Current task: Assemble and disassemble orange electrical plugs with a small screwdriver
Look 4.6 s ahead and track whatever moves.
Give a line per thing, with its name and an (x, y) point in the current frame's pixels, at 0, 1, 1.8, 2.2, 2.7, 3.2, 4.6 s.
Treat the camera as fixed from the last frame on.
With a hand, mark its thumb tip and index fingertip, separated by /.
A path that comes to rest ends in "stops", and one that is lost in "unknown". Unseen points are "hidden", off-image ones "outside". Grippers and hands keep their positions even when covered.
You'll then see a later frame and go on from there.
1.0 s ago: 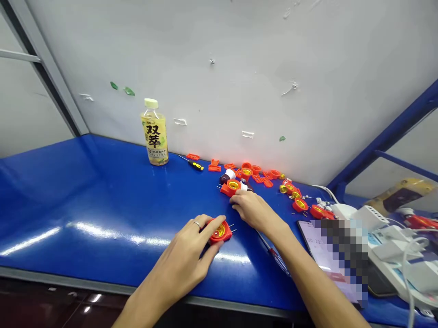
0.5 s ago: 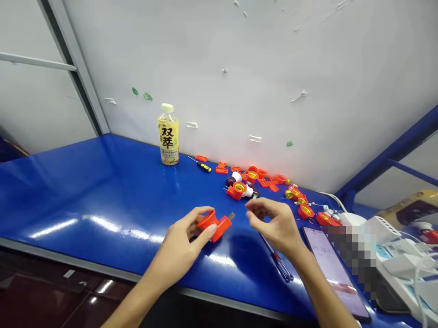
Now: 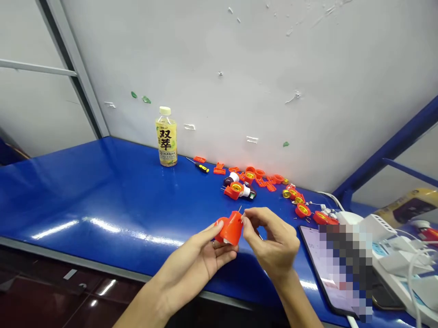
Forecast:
orange plug lamp socket: (230, 229) (239, 227) (239, 235) (240, 236) (243, 238) (247, 244) (236, 236)
red-handled screwdriver: (272, 252) (272, 252) (300, 233) (290, 236) hidden hidden (288, 234)
left hand: (226, 224)/(234, 222) (235, 226)/(239, 228) (233, 233)/(238, 238) (235, 234)/(237, 238) (238, 236)/(240, 241) (241, 240)/(244, 242) (241, 230)/(234, 230)
right hand: (247, 220)/(245, 215) (275, 231)/(270, 223) (320, 242)/(319, 234) (303, 243)/(301, 235) unknown

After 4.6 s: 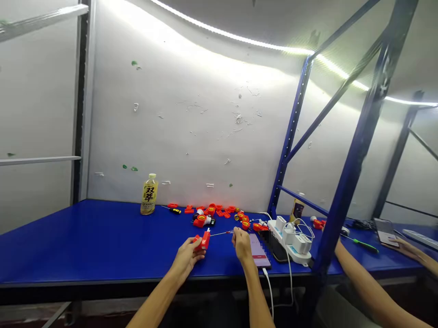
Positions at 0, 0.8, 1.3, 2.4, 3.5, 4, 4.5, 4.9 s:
red-handled screwdriver: (228, 232) (230, 236) (228, 239) stops
right hand: (236, 226)/(236, 239) (237, 231)/(233, 230) (235, 234)/(235, 248) (234, 235)/(231, 237) (236, 233)/(234, 246) (234, 236)/(238, 252) (235, 235)/(234, 237) (231, 239)/(229, 241)

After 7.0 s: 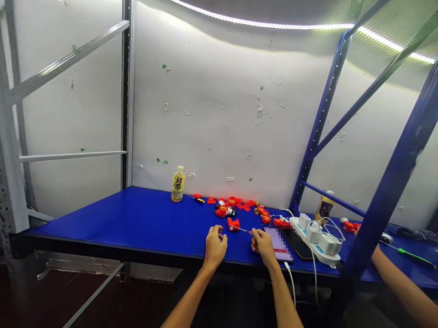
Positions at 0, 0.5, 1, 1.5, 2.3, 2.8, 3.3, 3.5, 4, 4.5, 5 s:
orange plug lamp socket: (221, 211) (221, 211) (221, 211) (222, 213) (234, 234) (234, 233) (232, 233) stops
red-handled screwdriver: (250, 232) (242, 234) (249, 233) (250, 231) (250, 230) (246, 225) (242, 226) (242, 224) (238, 217) stops
left hand: (223, 234)/(225, 230) (225, 232)/(227, 231) (226, 228)/(227, 227) (225, 217)/(223, 219) (231, 239)/(240, 228) (231, 239)/(240, 227) (229, 239)/(238, 227) (229, 240)/(238, 227) (231, 240)/(238, 228) stops
right hand: (252, 227)/(252, 237) (243, 236)/(240, 233) (249, 232)/(246, 231) (250, 230)/(248, 231) (250, 229)/(249, 230) (243, 228)/(242, 229) (242, 229)/(241, 230) (242, 227)/(240, 228) (239, 215)/(239, 222) (237, 204)/(239, 211) (237, 214)/(238, 212)

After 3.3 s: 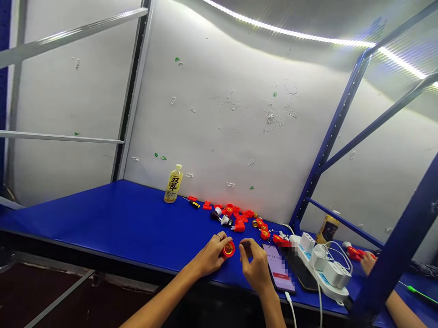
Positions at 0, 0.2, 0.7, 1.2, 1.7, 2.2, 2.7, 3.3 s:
red-handled screwdriver: (242, 242) (242, 241) (237, 230) stops
right hand: (242, 247)/(240, 247) (241, 244)/(239, 245) (239, 229)/(238, 236) (237, 215)/(238, 223) (237, 227)/(237, 224) (240, 228)/(236, 218) (242, 228)/(236, 212) (241, 228)/(234, 216)

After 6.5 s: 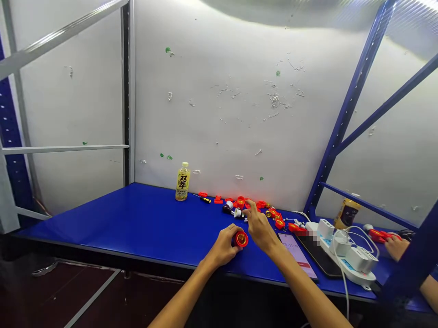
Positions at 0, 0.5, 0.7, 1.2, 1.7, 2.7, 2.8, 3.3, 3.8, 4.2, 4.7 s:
right hand: (249, 215)/(244, 204) (249, 218)/(248, 209) (250, 222)/(246, 212) (256, 221)/(254, 213) (253, 221)/(250, 212) (247, 224)/(245, 218) (245, 223)/(244, 223) (246, 224)/(244, 226) (247, 226)/(244, 229) (246, 228)/(244, 231) (241, 221)/(242, 227)

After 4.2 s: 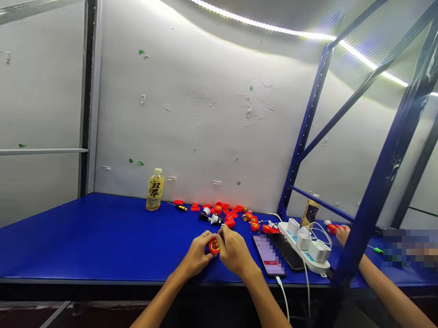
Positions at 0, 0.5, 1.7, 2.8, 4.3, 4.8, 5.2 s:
right hand: (220, 235)/(218, 239) (215, 228)/(216, 235) (222, 232)/(224, 239) (220, 241)/(220, 247) (216, 222)/(222, 228) (215, 223)/(218, 225) (219, 220)/(219, 218)

